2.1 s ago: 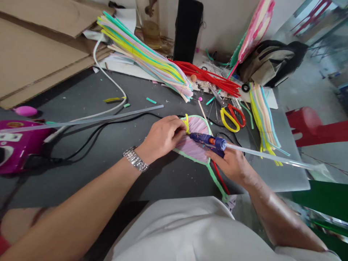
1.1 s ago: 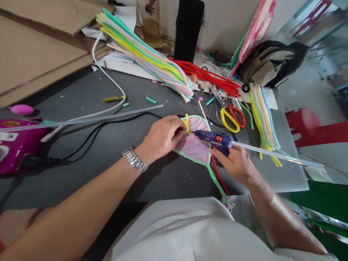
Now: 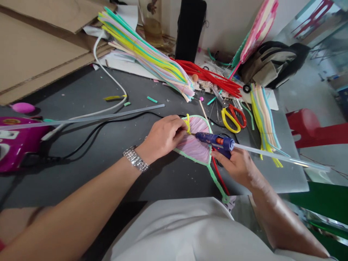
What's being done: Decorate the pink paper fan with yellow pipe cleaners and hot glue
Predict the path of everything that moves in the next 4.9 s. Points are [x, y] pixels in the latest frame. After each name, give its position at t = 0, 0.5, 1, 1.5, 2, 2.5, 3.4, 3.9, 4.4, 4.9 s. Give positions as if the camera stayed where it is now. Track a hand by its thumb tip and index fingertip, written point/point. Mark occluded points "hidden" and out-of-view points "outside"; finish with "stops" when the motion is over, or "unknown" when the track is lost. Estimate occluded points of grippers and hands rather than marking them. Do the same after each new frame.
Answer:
blue hot glue gun: [220, 142] [215, 143] [221, 142] [218, 144] [285, 150] [288, 166] [286, 158] stops
right hand: [212, 152]/[215, 154] [208, 152]/[209, 152] [213, 150]/[217, 155] [210, 153]/[211, 152] [283, 155]/[277, 157] [302, 167]/[296, 173] [189, 128]/[193, 129] [192, 127]/[192, 129] stops

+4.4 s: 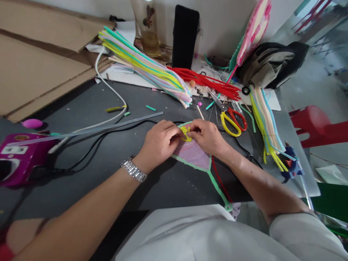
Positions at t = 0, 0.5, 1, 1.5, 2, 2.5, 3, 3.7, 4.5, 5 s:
thin wooden stick: [201, 113] [201, 113] [201, 113] [201, 113] [201, 113] [201, 113] [209, 127] [216, 121] [217, 128] [217, 130]
left hand: [178, 136]/[182, 138] [177, 135]/[180, 137] [178, 135]/[181, 133] [179, 134]/[188, 130] [179, 133]/[186, 130] [180, 133]/[186, 132] stops
right hand: [189, 134]/[191, 135] [189, 133]/[189, 136] [191, 133]/[188, 135] [192, 133]/[188, 136] [193, 134]/[187, 137] [219, 126]/[215, 126] [212, 125]/[211, 127] [196, 133]/[195, 135] [195, 136]/[193, 137] [196, 136]/[194, 139]

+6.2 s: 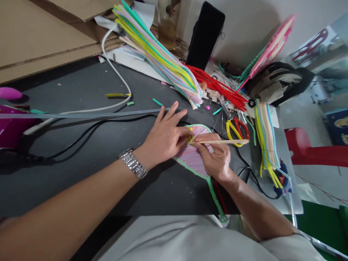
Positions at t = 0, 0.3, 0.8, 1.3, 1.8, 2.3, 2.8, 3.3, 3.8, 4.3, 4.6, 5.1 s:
thin wooden stick: [221, 142] [227, 133] [220, 134] [225, 133] [226, 130] [228, 130] [228, 130] [228, 129] stops
left hand: [186, 137]/[192, 135] [186, 137]/[191, 135] [185, 137]/[191, 135] [186, 137]/[192, 135] [185, 137]/[191, 135] [186, 140]/[192, 135] [186, 139]/[193, 133] [184, 139]/[194, 133] [183, 139]/[188, 142] stops
right hand: [198, 142]/[195, 144] [202, 138]/[200, 140] [200, 139]/[197, 140] [203, 139]/[201, 140] [205, 137]/[204, 139] [205, 137]/[204, 138] [205, 137]/[204, 138] [206, 136]/[206, 137] stops

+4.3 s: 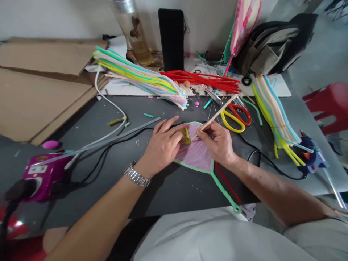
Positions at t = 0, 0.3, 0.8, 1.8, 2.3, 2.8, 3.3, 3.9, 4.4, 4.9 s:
thin wooden stick: [215, 116] [216, 115] [216, 116] [211, 133] [219, 126] [212, 127] [210, 129] [216, 120] [216, 118] [217, 117]
left hand: [178, 140]/[183, 143] [179, 139]/[184, 143] [177, 139]/[185, 142] [177, 140]/[186, 140] [179, 139]/[187, 139] [180, 139]/[191, 133] [179, 139]/[190, 135] [177, 139]/[191, 126] [177, 136]/[193, 127] [179, 134]/[193, 131]
right hand: [197, 131]/[199, 134] [197, 131]/[199, 134] [196, 130]/[199, 134] [191, 140]/[190, 142] [194, 136]/[193, 138] [193, 137]/[191, 137] [194, 136]/[190, 139] [197, 132]/[196, 133] [197, 130]/[197, 130] [195, 129]/[197, 130]

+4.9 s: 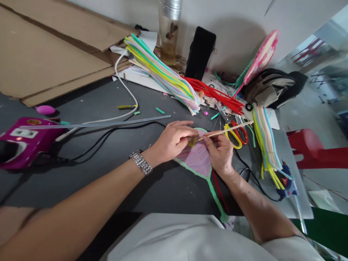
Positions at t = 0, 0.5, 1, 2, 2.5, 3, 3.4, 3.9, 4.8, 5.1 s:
thin wooden stick: [226, 130] [225, 130] [244, 133] [230, 152] [235, 145] [229, 142] [229, 143] [227, 144] [221, 146] [225, 149]
left hand: [186, 136]/[199, 137] [191, 139]/[197, 137] [196, 135]/[198, 135] [194, 137]/[194, 140] [183, 129]/[190, 129] [185, 138]/[195, 138] [185, 137]/[197, 135] [186, 139]/[194, 139] stops
right hand: [203, 136]/[204, 136] [204, 136]/[204, 136] [225, 134]/[223, 135] [205, 148]/[204, 149] [210, 143]/[208, 144] [205, 143]/[204, 145] [204, 144]/[203, 145] [203, 144]/[202, 145] [199, 145]/[197, 148] [200, 147]/[197, 149]

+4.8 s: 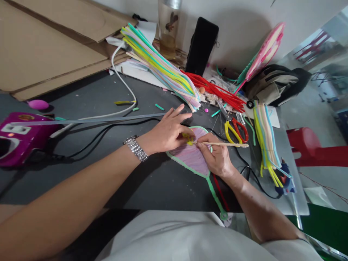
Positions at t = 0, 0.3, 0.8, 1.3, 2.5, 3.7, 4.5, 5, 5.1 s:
thin wooden stick: [222, 144] [226, 147] [223, 149] [229, 139] [223, 148] [222, 143] stops
right hand: [199, 143]/[197, 146] [200, 145]/[198, 147] [197, 146]/[195, 147] [205, 140]/[203, 143] [199, 146]/[197, 147] stops

